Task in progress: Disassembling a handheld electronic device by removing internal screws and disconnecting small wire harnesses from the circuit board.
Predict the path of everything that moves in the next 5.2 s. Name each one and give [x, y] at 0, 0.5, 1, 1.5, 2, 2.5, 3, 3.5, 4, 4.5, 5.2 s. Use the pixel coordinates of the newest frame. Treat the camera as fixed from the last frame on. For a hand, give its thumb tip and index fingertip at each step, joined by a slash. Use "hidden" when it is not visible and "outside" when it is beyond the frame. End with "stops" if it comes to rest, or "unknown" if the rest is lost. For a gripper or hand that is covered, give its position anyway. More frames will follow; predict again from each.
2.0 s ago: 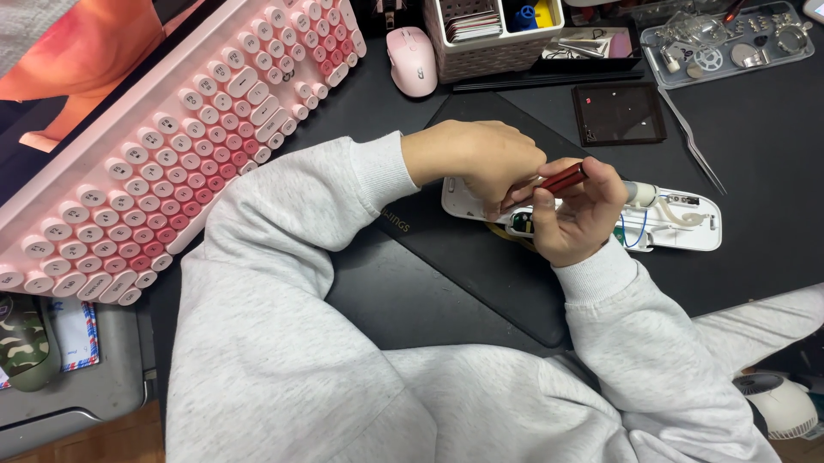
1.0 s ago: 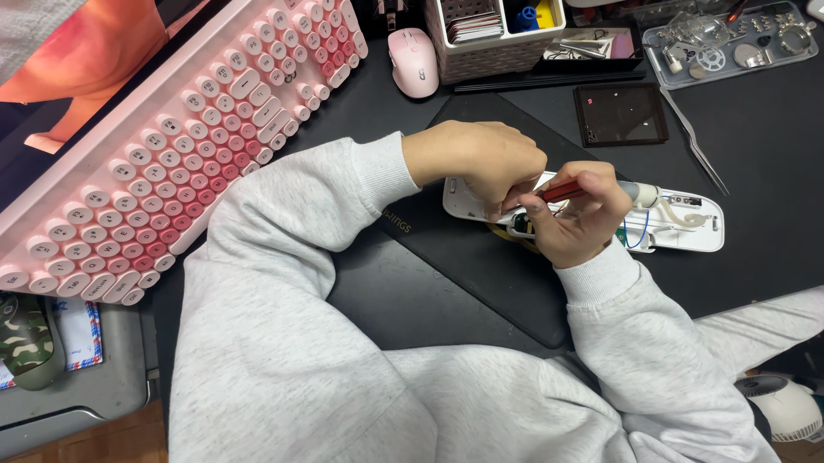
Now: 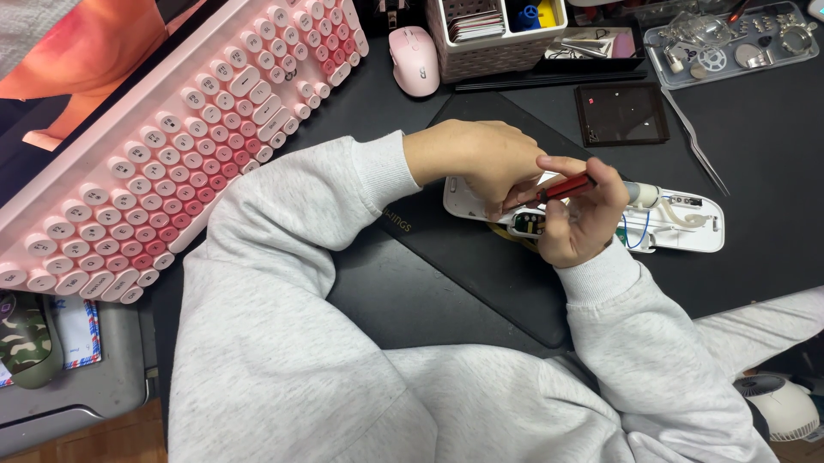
red-handled precision screwdriver: [559, 189] [556, 194] [555, 182] [558, 194] [555, 181] [558, 186] [558, 195] [555, 188] [556, 182] [558, 200] [607, 182]
right hand: [550, 198]/[596, 159] [536, 189]/[600, 167] [542, 190]/[598, 155] [544, 199]/[594, 168] [532, 187]/[595, 153] [544, 192]/[599, 156] [542, 201]/[596, 164] [533, 189]/[603, 163] [535, 190]/[594, 159] [530, 195]/[599, 181] [577, 181]/[655, 158]

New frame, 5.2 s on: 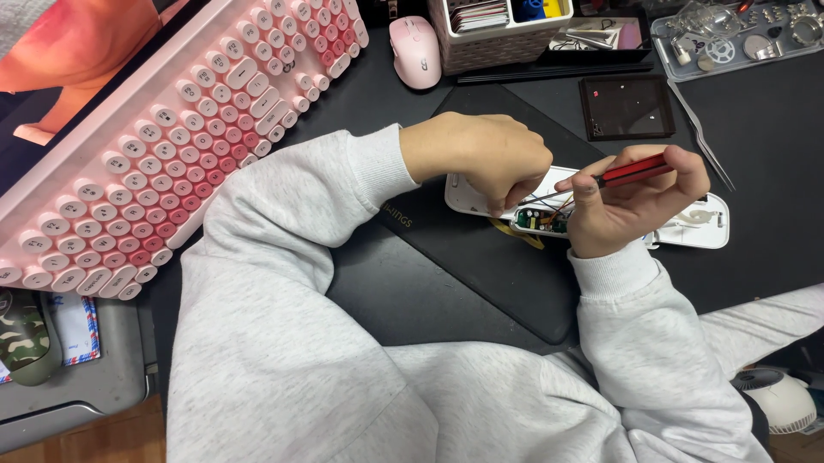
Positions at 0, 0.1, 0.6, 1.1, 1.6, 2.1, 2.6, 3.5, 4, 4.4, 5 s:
red-handled precision screwdriver: [613, 177] [613, 177] [620, 172] [566, 188] [549, 190] [546, 193] [538, 189] [549, 197] [546, 181] [547, 186] [547, 194]
left hand: [494, 208]/[495, 208] [494, 208]/[495, 208] [494, 209]/[509, 197] [475, 188]/[482, 179] [480, 199]/[487, 190] [479, 209]/[500, 201] [479, 210]/[502, 194] [481, 208]/[498, 204] [474, 205]/[510, 193] [475, 206]/[511, 194] [474, 206]/[505, 198]
right hand: [582, 176]/[663, 153] [583, 176]/[662, 153] [593, 175]/[681, 147] [546, 203]/[609, 171] [532, 207]/[586, 178] [522, 205]/[583, 172] [526, 200]/[577, 162] [517, 200]/[582, 174] [527, 193]/[585, 150] [521, 194]/[582, 159] [521, 200]/[582, 174]

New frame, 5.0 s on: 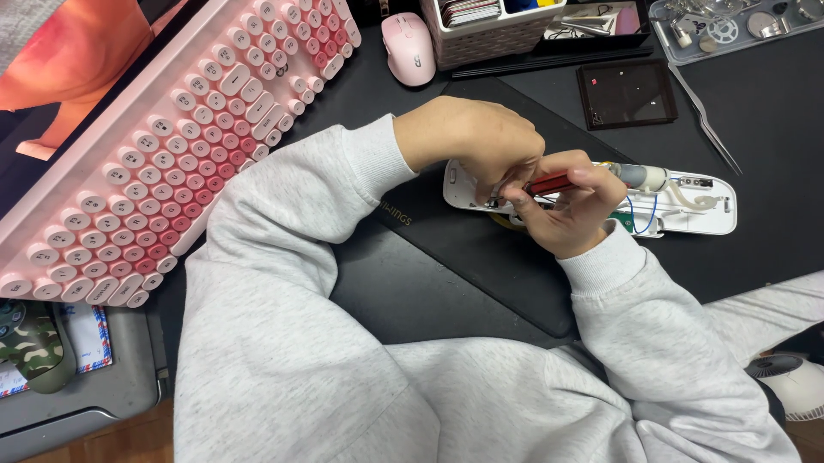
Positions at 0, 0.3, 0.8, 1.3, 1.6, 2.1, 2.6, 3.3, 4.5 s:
red-handled precision screwdriver: [542, 185] [539, 180] [539, 184] [534, 180] [536, 190] [583, 184] [685, 42] [593, 73] [593, 74]
left hand: [471, 200]/[502, 191] [473, 203]/[508, 186] [471, 200]/[502, 189] [470, 200]/[504, 185] [471, 201]/[501, 193] [475, 201]/[494, 200] [474, 195]/[493, 202] [477, 184]/[495, 200] [458, 195]/[475, 186]
right hand: [517, 192]/[577, 163] [524, 193]/[571, 161] [512, 192]/[576, 161] [520, 196]/[570, 155] [509, 194]/[566, 172] [537, 186]/[626, 171] [666, 21]/[776, 4] [557, 73]/[618, 38] [556, 73]/[616, 39]

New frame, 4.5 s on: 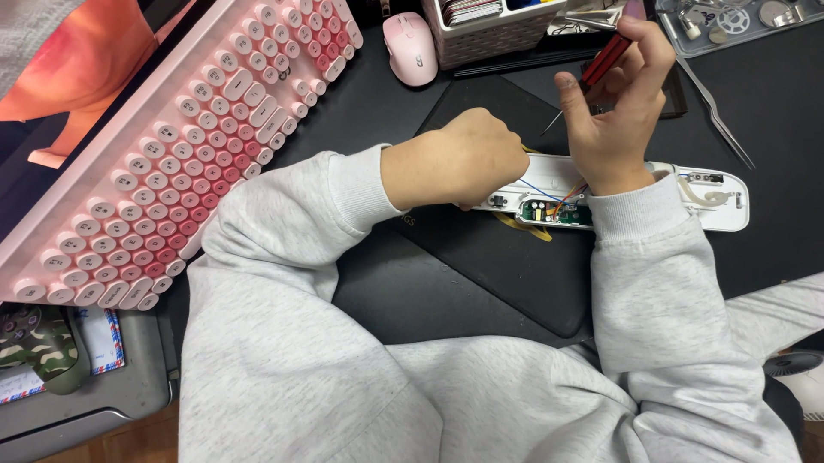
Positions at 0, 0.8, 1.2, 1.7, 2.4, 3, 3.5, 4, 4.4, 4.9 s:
red-handled precision screwdriver: [597, 69] [596, 70] [597, 70] [594, 71] [597, 71] [601, 115] [576, 128] [580, 125] [583, 116] [542, 152]
left hand: [462, 194]/[479, 185] [479, 175]/[480, 186] [483, 173]/[486, 185] [487, 176]/[492, 188] [511, 179]/[515, 168] [514, 143]/[521, 137] [527, 114]/[521, 110] [536, 104]/[529, 102] [491, 120]/[492, 121] [463, 153]/[479, 149]
right hand: [560, 69]/[621, 32] [560, 68]/[621, 33] [559, 70]/[620, 33] [559, 69]/[619, 33] [560, 70]/[621, 35] [583, 74]/[595, 73] [533, 103]/[539, 94] [532, 96]/[544, 93] [550, 79]/[554, 80] [501, 149]/[509, 148]

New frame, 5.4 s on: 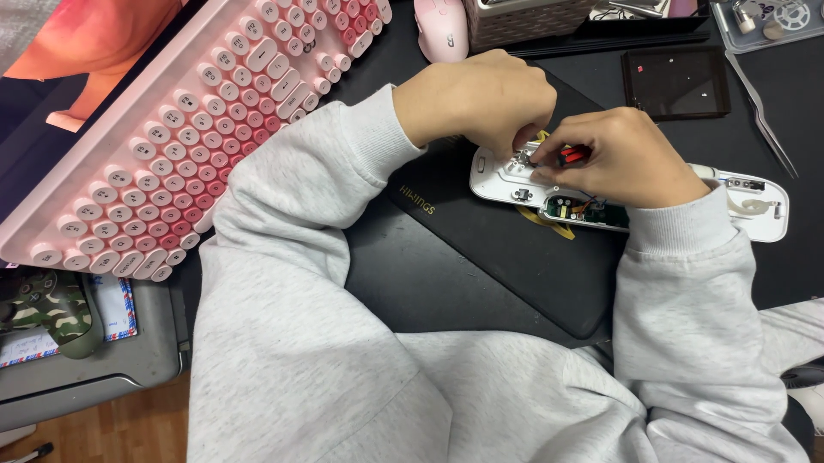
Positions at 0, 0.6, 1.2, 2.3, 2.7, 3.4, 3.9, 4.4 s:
red-handled precision screwdriver: [575, 153] [580, 149] [579, 146] [591, 138] [586, 142] [578, 149] [573, 151] [567, 146]
left hand: [494, 150]/[507, 146] [489, 141]/[507, 138] [487, 146]/[506, 134] [499, 121]/[511, 136] [501, 119]/[511, 139] [505, 117]/[512, 138] [499, 128]/[515, 137] [529, 140]/[522, 138]
right hand: [536, 183]/[536, 162] [541, 169]/[532, 147] [552, 162]/[531, 139] [554, 147]/[548, 140] [547, 153]/[546, 146] [544, 157]/[542, 151] [540, 156]/[545, 155] [541, 148]/[547, 145]

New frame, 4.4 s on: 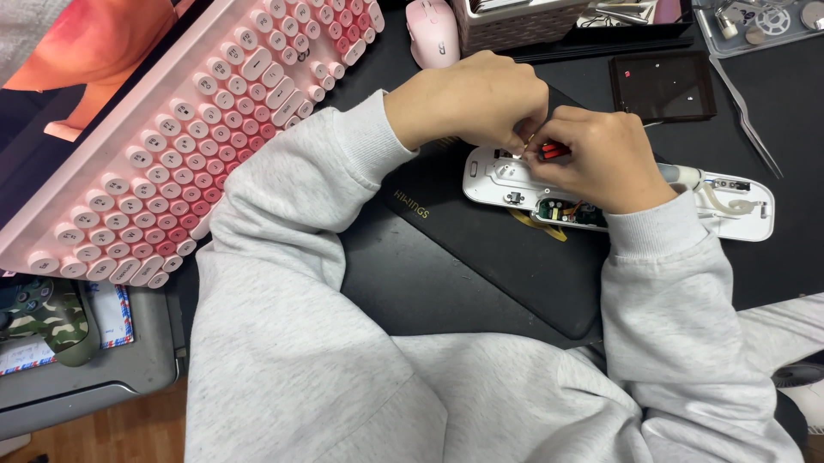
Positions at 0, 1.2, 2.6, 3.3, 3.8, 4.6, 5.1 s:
red-handled precision screwdriver: [556, 150] [547, 151] [610, 105] [602, 110] [596, 110] stops
left hand: [519, 145]/[512, 143] [519, 151]/[509, 148] [526, 151]/[528, 153] [524, 154]/[522, 150] [526, 156]/[527, 149] stops
right hand: [531, 152]/[536, 149] [534, 157]/[553, 145] [587, 106]/[621, 62] [583, 128]/[627, 64] [556, 131]/[622, 68] [578, 119]/[620, 69] [560, 125]/[625, 79]

